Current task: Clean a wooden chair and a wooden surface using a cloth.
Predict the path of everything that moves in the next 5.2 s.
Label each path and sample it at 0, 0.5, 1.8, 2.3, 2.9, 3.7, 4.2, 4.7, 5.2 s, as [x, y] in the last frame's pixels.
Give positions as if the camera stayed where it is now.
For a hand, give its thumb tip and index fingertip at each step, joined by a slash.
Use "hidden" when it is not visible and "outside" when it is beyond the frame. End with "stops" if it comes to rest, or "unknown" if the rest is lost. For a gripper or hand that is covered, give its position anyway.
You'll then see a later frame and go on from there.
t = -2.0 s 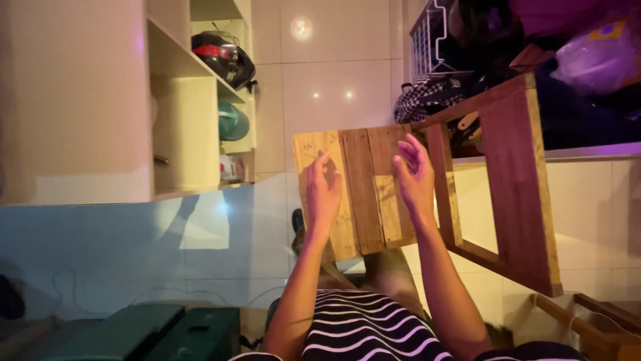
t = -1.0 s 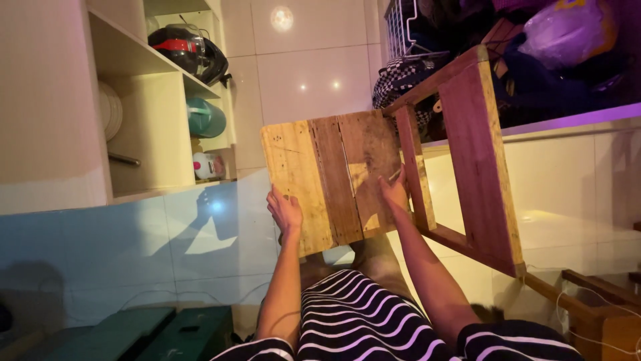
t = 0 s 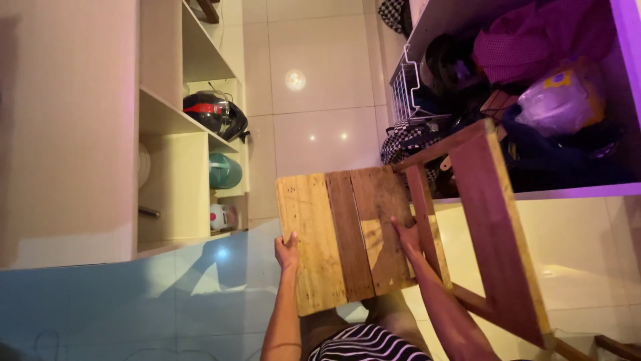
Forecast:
light wooden plank chair: [399, 229] [380, 199] [354, 106] [356, 108] [355, 104] [350, 94] [354, 99] [360, 94] [354, 50]
left hand: [296, 231]/[285, 235] [266, 212]/[257, 218] [248, 170]/[243, 172] [248, 170]/[242, 173] [247, 166]/[242, 170] [243, 162]/[238, 164] [243, 164]/[239, 167] [249, 159]/[245, 163] [247, 122]/[245, 126]
right hand: [391, 218]/[407, 215] [373, 185]/[403, 175] [345, 103]/[369, 89] [350, 106]/[360, 110] [352, 105]/[356, 109] [344, 92]/[350, 95] [349, 95]/[355, 97] [355, 97]/[380, 92] [360, 48]/[365, 63]

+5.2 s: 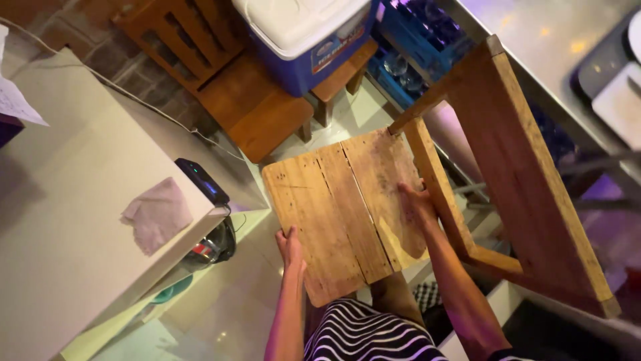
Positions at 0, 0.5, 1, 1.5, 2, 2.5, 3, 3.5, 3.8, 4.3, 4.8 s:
light wooden plank chair: [409, 196] [396, 76] outside outside outside outside outside outside outside stops
left hand: [294, 226]/[290, 225] [301, 124]/[301, 130] [285, 53]/[282, 60] [280, 46]/[279, 53] [278, 48]/[277, 55] [278, 51]/[277, 61] [275, 64]/[271, 76] [280, 52]/[268, 71] [279, 47]/[264, 66] [281, 2]/[272, 6] outside
right hand: [412, 183]/[411, 186] [425, 31]/[401, 39] outside outside outside outside outside outside outside outside outside

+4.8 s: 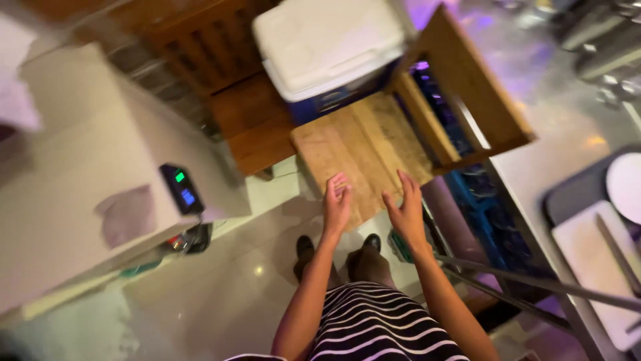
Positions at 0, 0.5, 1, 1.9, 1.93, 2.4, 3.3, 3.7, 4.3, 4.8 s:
small pale cloth: [126, 216] [126, 216] [126, 216] [126, 216] [126, 216] [126, 216] [138, 222] [165, 218] [176, 191] [232, 177]
left hand: [349, 187]/[342, 175] [289, 194]/[280, 182] [272, 201]/[265, 190] [164, 242]/[147, 234] [159, 245]/[142, 237] [121, 250]/[95, 249] [141, 229]/[126, 246] [165, 226]/[161, 236] [158, 201]/[156, 186] [218, 177]/[221, 164]
right hand: [383, 195]/[398, 171] [301, 204]/[306, 176] [277, 207]/[277, 181] [161, 249]/[143, 223] [157, 251]/[139, 225] [138, 234]/[116, 214] [157, 225]/[138, 201] [175, 227]/[168, 197] [179, 188]/[189, 178] [238, 177]/[255, 164]

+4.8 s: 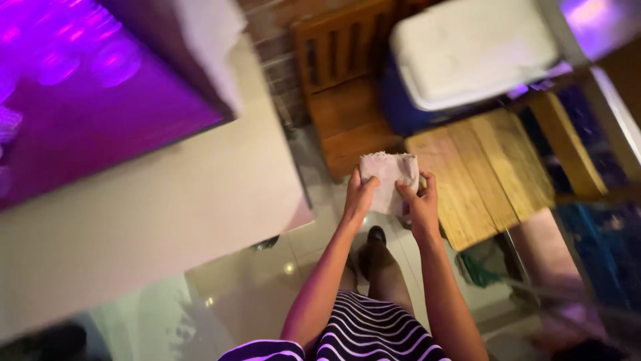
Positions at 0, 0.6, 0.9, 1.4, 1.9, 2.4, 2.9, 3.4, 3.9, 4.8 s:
small pale cloth: [388, 182] [481, 180] [490, 180] [489, 162] [480, 156] [462, 165] [466, 150] [495, 123] [492, 124] [458, 127]
left hand: [376, 180]/[374, 167] [473, 174]/[471, 159] [484, 176]/[479, 157] [481, 160]/[481, 133] [464, 155]/[473, 129] [450, 177]/[462, 160] [456, 163]/[467, 144] [486, 134]/[496, 118] [481, 136]/[492, 118] [450, 138]/[455, 119]
right hand: [399, 182]/[413, 171] [499, 186]/[514, 178] [510, 189]/[527, 182] [502, 173]/[520, 170] [484, 179]/[510, 173] [457, 176]/[476, 159] [464, 160]/[480, 146] [493, 131]/[511, 119] [487, 133]/[505, 121] [454, 137]/[468, 121]

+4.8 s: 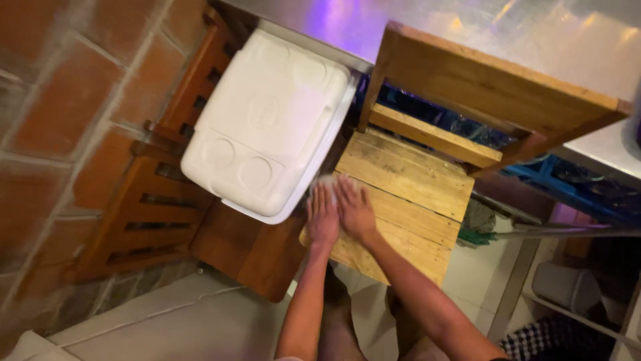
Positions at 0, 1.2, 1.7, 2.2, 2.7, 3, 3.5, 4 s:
small pale cloth: [334, 193] [386, 246] [398, 216] [449, 194] [422, 163] [362, 153] [426, 195] [562, 129]
left hand: [336, 206]/[325, 186] [385, 263]/[379, 240] [396, 234]/[391, 211] [450, 212]/[447, 188] [417, 173]/[419, 150] [367, 171]/[364, 149] [416, 214]/[426, 192] [529, 155]/[553, 139]
right hand: [338, 208]/[335, 184] [389, 263]/[392, 238] [402, 234]/[407, 209] [453, 213]/[461, 188] [418, 174]/[432, 152] [368, 171]/[374, 145] [428, 212]/[436, 193] [551, 149]/[583, 135]

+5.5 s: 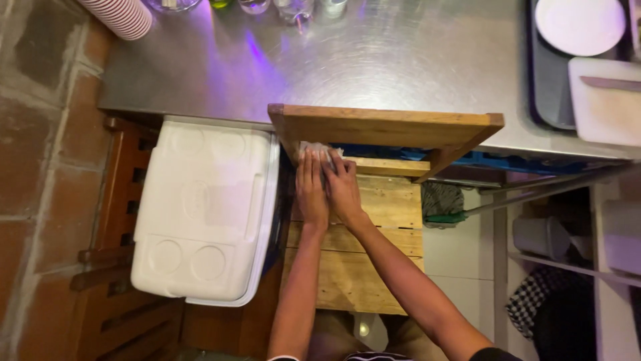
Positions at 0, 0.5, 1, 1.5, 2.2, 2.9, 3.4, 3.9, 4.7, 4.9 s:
small pale cloth: [319, 155] [409, 167] [472, 125] [315, 107] [396, 118] [486, 132] [470, 165] [474, 230] [586, 314] outside
left hand: [320, 175]/[316, 152] [397, 196]/[404, 172] [435, 153]/[458, 131] [311, 133]/[297, 104] [392, 151]/[383, 127] [475, 164]/[496, 142] [452, 197]/[481, 168] [457, 226]/[449, 212] [580, 313]/[571, 279] [637, 332]/[622, 290]
right hand: [330, 177]/[324, 154] [414, 190]/[414, 171] [441, 144]/[479, 124] [311, 129]/[308, 92] [404, 142]/[400, 114] [488, 158]/[513, 129] [475, 182]/[488, 156] [498, 238]/[511, 198] [633, 333]/[635, 289] outside

